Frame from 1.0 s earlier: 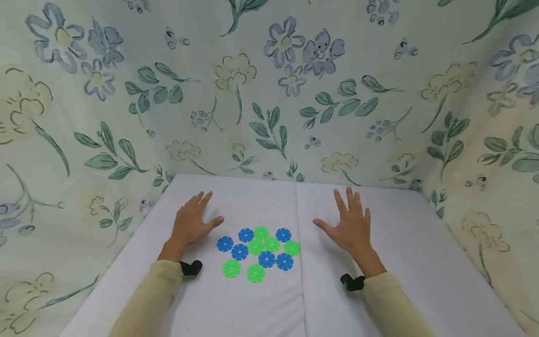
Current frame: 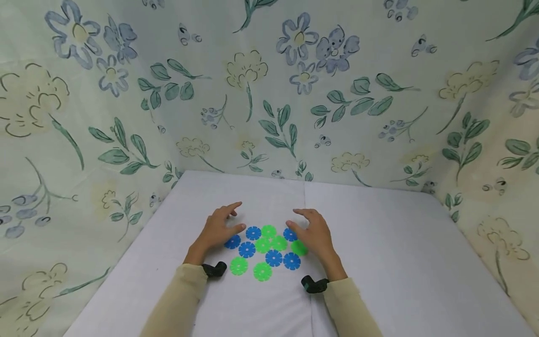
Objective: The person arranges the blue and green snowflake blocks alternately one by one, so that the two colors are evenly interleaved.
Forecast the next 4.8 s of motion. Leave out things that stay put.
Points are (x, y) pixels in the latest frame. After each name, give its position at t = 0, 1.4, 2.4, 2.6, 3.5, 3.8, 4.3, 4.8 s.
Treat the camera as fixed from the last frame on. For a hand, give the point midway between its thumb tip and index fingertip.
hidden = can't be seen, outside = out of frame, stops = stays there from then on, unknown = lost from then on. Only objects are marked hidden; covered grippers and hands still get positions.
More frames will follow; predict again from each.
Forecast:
blue snowflake block: (253, 233) (253, 233) (253, 232) (253, 233) (247, 219) (229, 207) (211, 201) (208, 204)
left hand: (247, 215) (257, 233) (258, 233) (258, 233) (250, 219) (233, 209) (214, 201) (210, 203)
right hand: (294, 218) (277, 231) stops

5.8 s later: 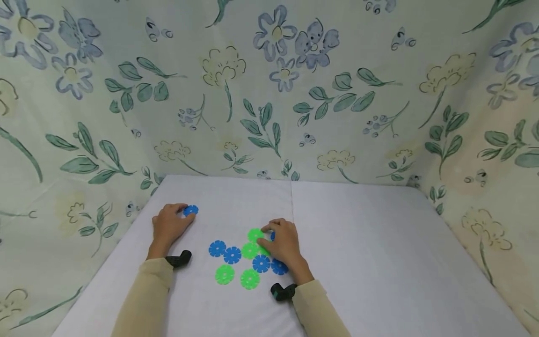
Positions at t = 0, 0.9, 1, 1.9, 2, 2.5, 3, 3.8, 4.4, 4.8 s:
green snowflake block: (255, 235) (255, 235) (255, 235) (255, 235) (254, 235) (253, 234) (253, 235) (253, 230) (246, 215) (235, 206)
right hand: (263, 236) (262, 236) (262, 236) (260, 236) (259, 235) (258, 235) (258, 237) (259, 232) (253, 216) (241, 206)

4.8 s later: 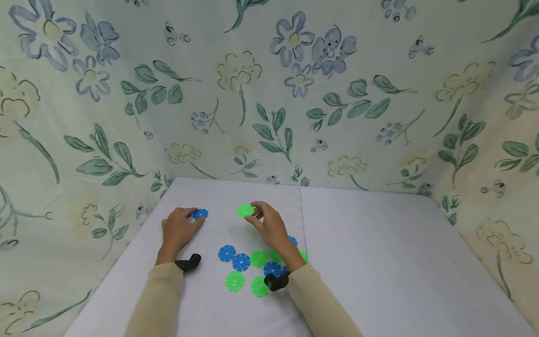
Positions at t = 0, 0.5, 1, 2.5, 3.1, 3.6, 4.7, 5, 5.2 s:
green snowflake block: (246, 211) (231, 199) (218, 205) (217, 216) stops
right hand: (252, 211) (237, 200) (226, 206) (223, 216) (222, 216) (223, 217) (230, 213) (249, 207) (261, 206)

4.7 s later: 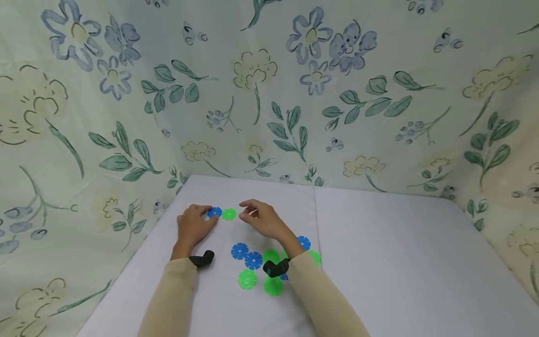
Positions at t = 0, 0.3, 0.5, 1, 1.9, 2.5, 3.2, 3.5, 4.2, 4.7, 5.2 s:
right hand: (243, 211) (262, 206) (274, 205) (300, 212) (312, 227) (309, 239) (306, 245) stops

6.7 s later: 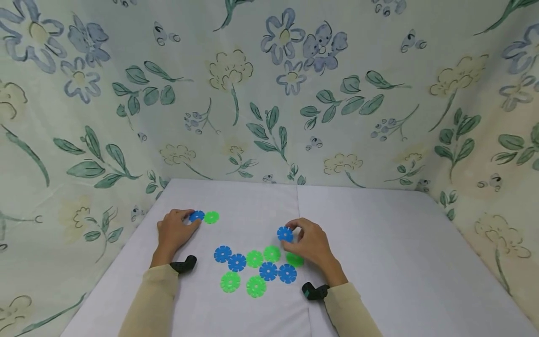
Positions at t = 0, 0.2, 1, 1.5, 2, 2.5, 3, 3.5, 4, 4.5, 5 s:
blue snowflake block: (286, 234) (285, 233) (272, 221) (254, 209) (243, 210) (234, 211) (229, 210) (228, 214) stops
right hand: (288, 237) (288, 236) (274, 224) (257, 212) (245, 213) (236, 211) (231, 211) (231, 216) stops

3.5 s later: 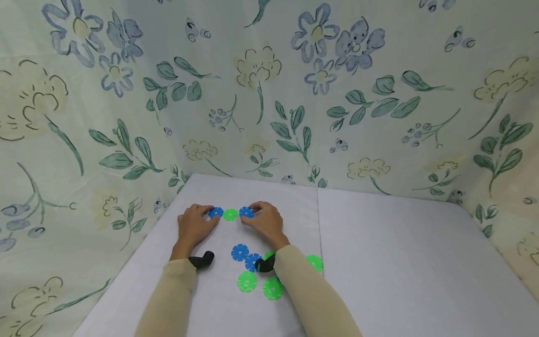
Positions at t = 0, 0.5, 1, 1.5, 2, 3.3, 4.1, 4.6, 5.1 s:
right hand: (249, 215) (249, 217) (249, 217) (249, 217) (249, 217) (259, 202) (289, 207) (316, 220) (333, 238)

